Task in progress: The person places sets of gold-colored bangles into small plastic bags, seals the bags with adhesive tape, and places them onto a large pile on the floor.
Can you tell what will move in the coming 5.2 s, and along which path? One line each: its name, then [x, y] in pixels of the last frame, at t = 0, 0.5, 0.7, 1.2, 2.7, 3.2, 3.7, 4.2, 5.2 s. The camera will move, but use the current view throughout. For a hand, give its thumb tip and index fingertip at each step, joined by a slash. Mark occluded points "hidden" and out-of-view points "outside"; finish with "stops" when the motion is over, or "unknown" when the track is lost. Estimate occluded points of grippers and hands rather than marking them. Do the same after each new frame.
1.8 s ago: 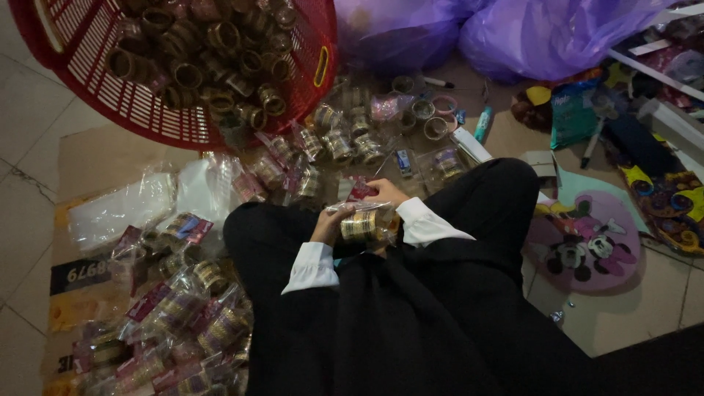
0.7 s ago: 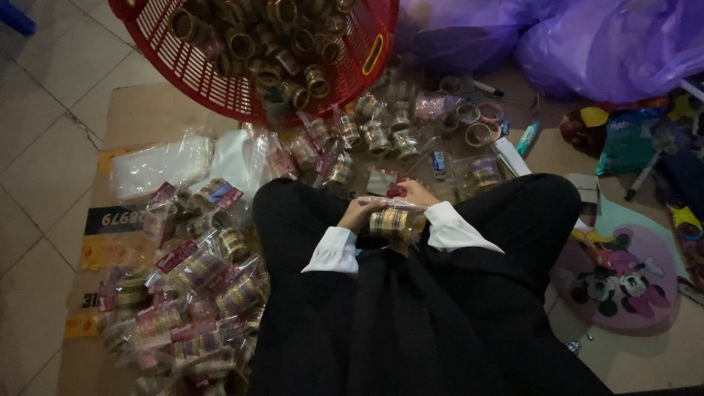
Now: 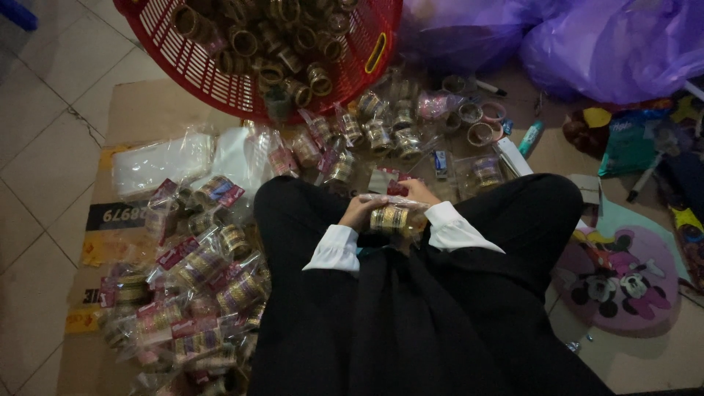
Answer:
left hand: [394, 200]/[391, 200] [392, 200]/[388, 200] [393, 201]/[390, 201] [389, 199]/[387, 198] [379, 192]/[382, 193] [388, 204]/[386, 204] [387, 199]/[383, 200] [398, 202]/[389, 209] [390, 200]/[387, 200]
right hand: [392, 204]/[389, 195] [388, 202]/[390, 191] [387, 202]/[389, 190] [391, 203]/[391, 192] [401, 177]/[393, 184] [395, 194]/[395, 186] [394, 194]/[396, 188] [399, 197]/[395, 189] [396, 190]/[397, 179]

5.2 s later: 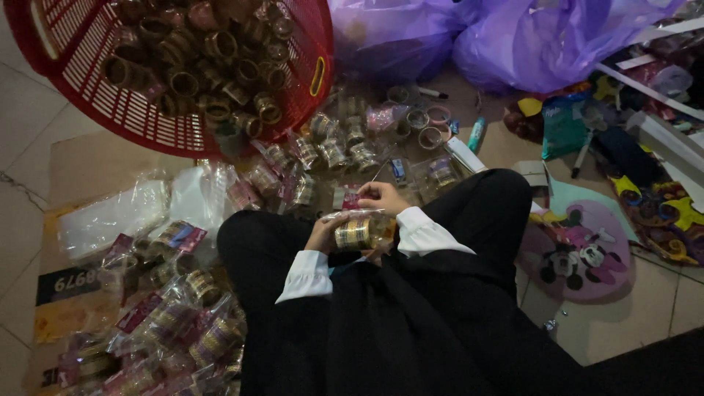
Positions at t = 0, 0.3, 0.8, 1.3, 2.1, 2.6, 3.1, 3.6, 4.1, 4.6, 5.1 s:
clear bag of gold bangles: [354, 233] [355, 232] [354, 233] [360, 245] [360, 241] [358, 240] [356, 239] [352, 238] [352, 244] stops
pink label card: [351, 198] [351, 197] [351, 197] [355, 212] [351, 219] [357, 217] [352, 216] [352, 216] [352, 220] [344, 224] [343, 223]
small metal stapler with yellow tip: hidden hidden hidden hidden hidden hidden hidden [386, 173] [377, 211] [359, 214] [362, 209]
left hand: [350, 215]/[349, 214] [354, 214]/[352, 213] [351, 214]/[348, 215] [360, 226]/[353, 227] [339, 221]/[340, 222] [351, 221]/[344, 220] [351, 221]/[344, 219] [348, 218]/[339, 217] [353, 223]/[343, 223] stops
right hand: [356, 203]/[356, 192] [356, 203]/[357, 191] [355, 209]/[355, 203] [360, 214]/[356, 201] [354, 221]/[352, 211] [375, 184]/[372, 186] [367, 214]/[366, 204] [378, 182]/[377, 178] [372, 222]/[369, 210] [343, 228]/[359, 202] [348, 219]/[354, 217]

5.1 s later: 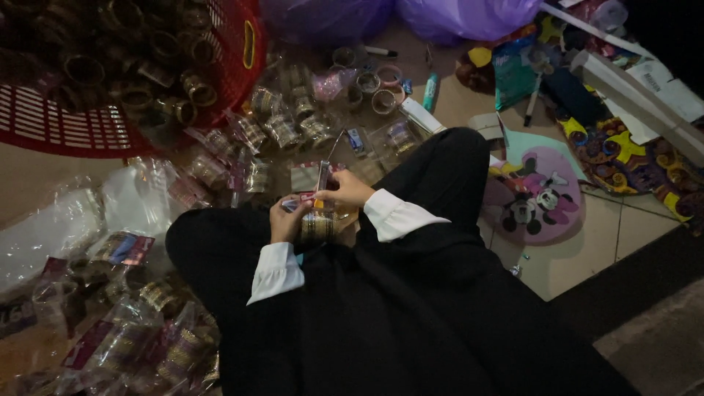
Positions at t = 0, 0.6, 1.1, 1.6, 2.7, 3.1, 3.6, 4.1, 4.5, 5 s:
clear bag of gold bangles: [316, 224] [320, 228] [320, 224] [322, 223] [324, 223] [323, 223] [324, 225] [324, 225] [324, 224] [258, 185]
pink label card: [306, 200] [309, 204] [320, 203] [325, 203] [325, 202] [324, 203] hidden hidden hidden [237, 177]
small metal stapler with yellow tip: [322, 184] [324, 185] [322, 183] [324, 184] [342, 165] [328, 175] [321, 187] [321, 184] [322, 182] [344, 157]
left hand: [316, 201]/[305, 200] [330, 207]/[320, 209] [312, 197]/[312, 201] [314, 198]/[312, 200] [309, 198]/[308, 200] [311, 198]/[307, 204] [314, 198]/[308, 202] [325, 202]/[311, 208] [322, 200]/[315, 201] [261, 191]/[247, 193]
right hand: [310, 196]/[316, 192] [311, 199]/[320, 197] [312, 194]/[320, 195] [312, 191]/[318, 192] [326, 169]/[333, 166] [319, 183]/[325, 174] [308, 194]/[315, 184] [310, 195]/[314, 185] [309, 191]/[320, 189] [339, 154]/[359, 153]

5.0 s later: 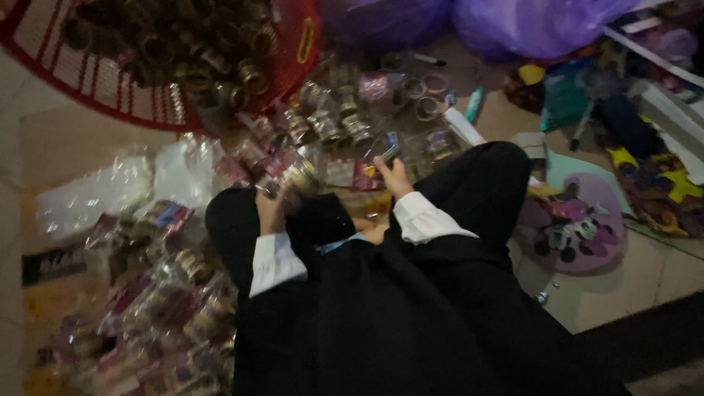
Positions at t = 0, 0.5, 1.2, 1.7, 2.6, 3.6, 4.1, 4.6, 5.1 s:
clear bag of gold bangles: [295, 176] [214, 156] [223, 157] [233, 167] stops
clear bag of gold bangles: [324, 125] [324, 125] [324, 125] [324, 125] [351, 195] [343, 199] stops
pink label card: [277, 165] [248, 162] [201, 156] [207, 168] stops
small metal stapler with yellow tip: [382, 160] [354, 175] [356, 215] stops
left hand: [299, 181]/[285, 181] [234, 149]/[178, 167] [259, 176]/[214, 172] [288, 189]/[258, 175] [310, 186]/[327, 180] [311, 185]/[316, 196] [312, 184]/[317, 193] [336, 191]/[332, 194] [326, 185]/[324, 189]
right hand: [376, 156]/[395, 158] [355, 175]/[364, 171] [358, 156]/[365, 134] [333, 144]/[332, 123] [363, 167]/[361, 161] [366, 164]/[357, 166] [369, 163]/[359, 171] [345, 182]/[350, 181] [350, 174]/[353, 168]

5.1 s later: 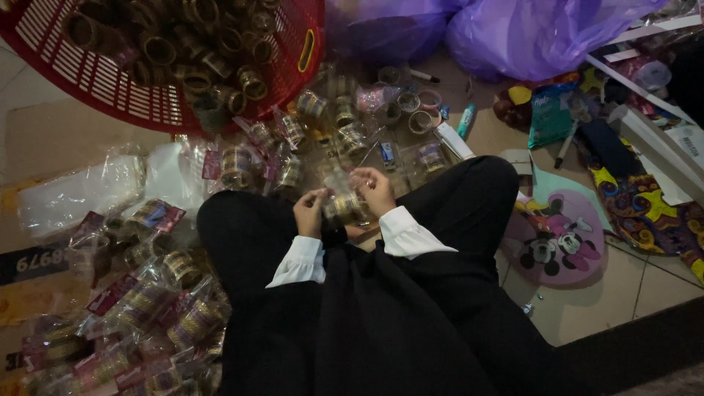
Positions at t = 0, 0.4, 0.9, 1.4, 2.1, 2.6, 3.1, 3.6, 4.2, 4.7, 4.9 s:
clear bag of gold bangles: [343, 206] [330, 200] [329, 200] [324, 202] [327, 203] [322, 202] [321, 204] [337, 219] stops
left hand: [328, 187]/[325, 191] [309, 185]/[310, 190] [306, 185]/[309, 190] [301, 184]/[307, 189] [299, 185]/[308, 189] [298, 185]/[306, 188] [295, 183]/[308, 191] [324, 192]/[328, 199] [315, 194]/[321, 192] [310, 200]/[318, 190] [309, 200]/[317, 193]
right hand: [352, 177]/[355, 171] [350, 185]/[349, 181] [350, 188]/[350, 187] [352, 182]/[353, 182] [362, 172]/[362, 172] [347, 190]/[347, 189] [348, 186]/[350, 187] [358, 181]/[353, 177] [363, 184]/[353, 179] [359, 192]/[348, 184] [362, 193]/[348, 188]

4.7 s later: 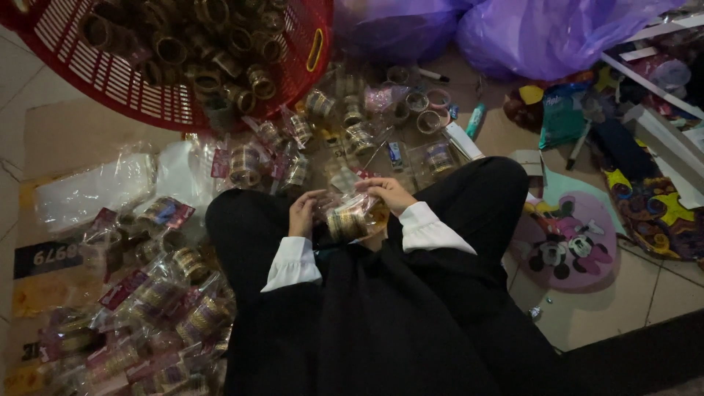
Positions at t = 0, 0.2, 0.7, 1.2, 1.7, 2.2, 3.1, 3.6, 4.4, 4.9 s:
clear bag of gold bangles: [347, 222] [345, 221] [346, 223] [348, 222] [347, 222] [344, 217] [346, 220] [348, 223] [309, 188] [308, 187]
left hand: [317, 199]/[326, 189] [317, 199]/[325, 192] [333, 201]/[327, 201] [332, 200]/[330, 194] [331, 201]/[330, 193] [323, 205]/[327, 197] [334, 202]/[321, 204] [335, 199]/[320, 204] [292, 186]/[291, 186] [291, 186]/[291, 185]
right hand: [367, 191]/[355, 184] [369, 192]/[356, 187] [361, 197]/[356, 190] [361, 195]/[358, 189] [363, 197]/[355, 188] [368, 201]/[354, 191] [349, 203]/[347, 196] [342, 204]/[344, 201] [386, 173]/[385, 166] [348, 197]/[353, 171]

